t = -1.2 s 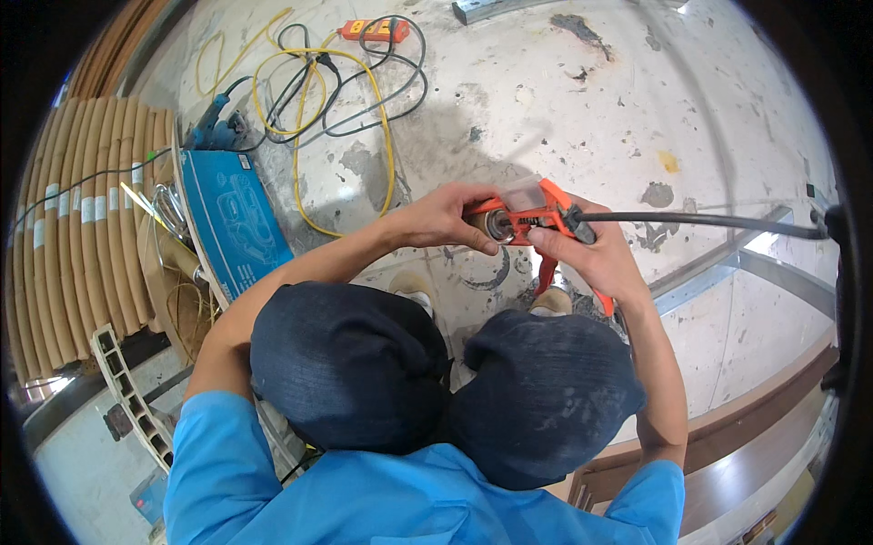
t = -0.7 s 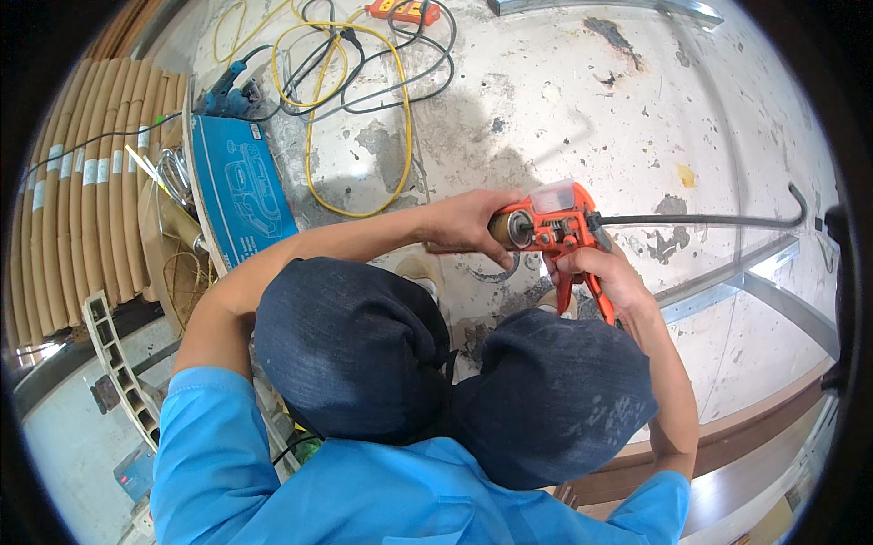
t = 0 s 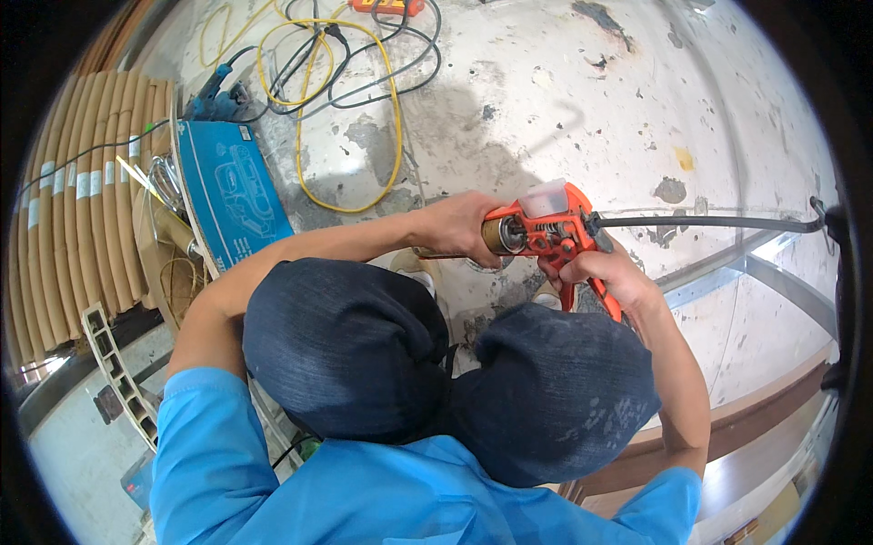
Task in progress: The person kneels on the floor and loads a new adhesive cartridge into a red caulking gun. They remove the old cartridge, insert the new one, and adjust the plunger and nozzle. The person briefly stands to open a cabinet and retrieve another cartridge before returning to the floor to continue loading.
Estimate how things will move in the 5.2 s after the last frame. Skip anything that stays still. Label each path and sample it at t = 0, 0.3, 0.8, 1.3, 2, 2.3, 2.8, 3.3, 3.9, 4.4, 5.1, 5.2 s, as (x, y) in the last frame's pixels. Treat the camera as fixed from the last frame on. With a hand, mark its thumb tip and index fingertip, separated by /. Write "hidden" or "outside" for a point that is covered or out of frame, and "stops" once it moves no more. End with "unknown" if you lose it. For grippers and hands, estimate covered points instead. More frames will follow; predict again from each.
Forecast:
red caulking gun: (552, 232) (549, 231) (596, 190) (598, 186) (541, 169) (510, 160) (516, 177) (483, 175) (498, 208) (500, 218) (510, 111) (509, 110)
gold adhesive cartridge with white nozzle: (496, 236) (494, 236) (494, 163) (586, 148) (505, 135) (473, 131) (505, 150) (465, 153) (475, 175) (490, 181) (412, 105) (410, 105)
left hand: (494, 268)/(512, 238) (491, 267)/(511, 236) (405, 68)/(408, 68) (482, 124)/(517, 78) (451, 80)/(416, 58) (456, 100)/(427, 55) (399, 69)/(456, 58) (399, 68)/(423, 87) (439, 64)/(446, 95) (414, 68)/(463, 78) (336, 94)/(370, 86) (338, 97)/(372, 90)
right hand: (571, 276)/(545, 250) (571, 274)/(544, 253) (643, 220)/(607, 186) (647, 239)/(627, 222) (566, 213)/(541, 198) (553, 230)/(541, 237) (509, 111)/(517, 99) (452, 114)/(469, 115) (469, 128)/(488, 137) (503, 112)/(500, 134) (548, 211)/(538, 233) (570, 186)/(555, 213)

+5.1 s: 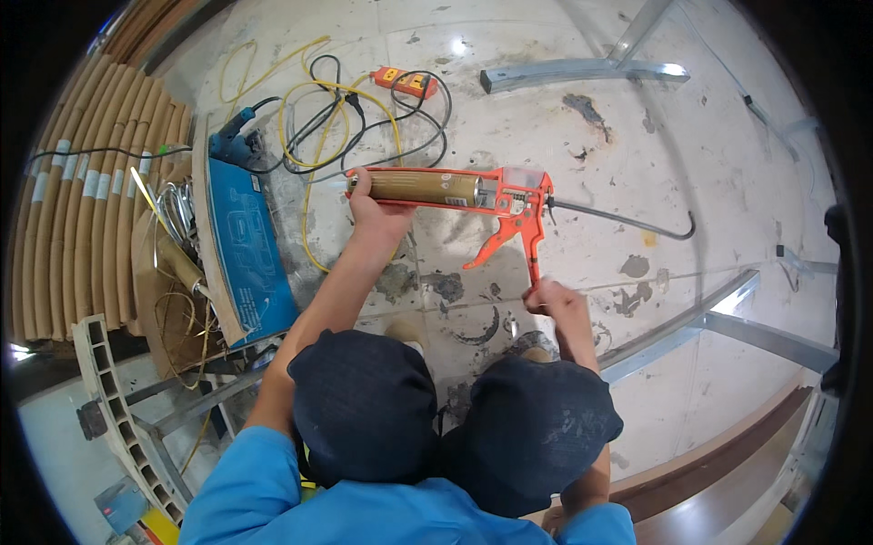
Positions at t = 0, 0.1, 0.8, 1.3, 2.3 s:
red caulking gun: (507, 204) (506, 203) (461, 199) (452, 197) (424, 220)
gold adhesive cartridge with white nozzle: (420, 188) (418, 188) (420, 177) (408, 183) (397, 193)
left hand: (355, 167)/(386, 165) (357, 170)/(386, 168) (402, 141)/(433, 154) (387, 151)/(418, 162) (390, 159)/(408, 174)
right hand: (534, 292)/(523, 310) (553, 271)/(538, 293) (467, 252)/(471, 219) (636, 281)/(637, 213) (536, 351)/(543, 352)

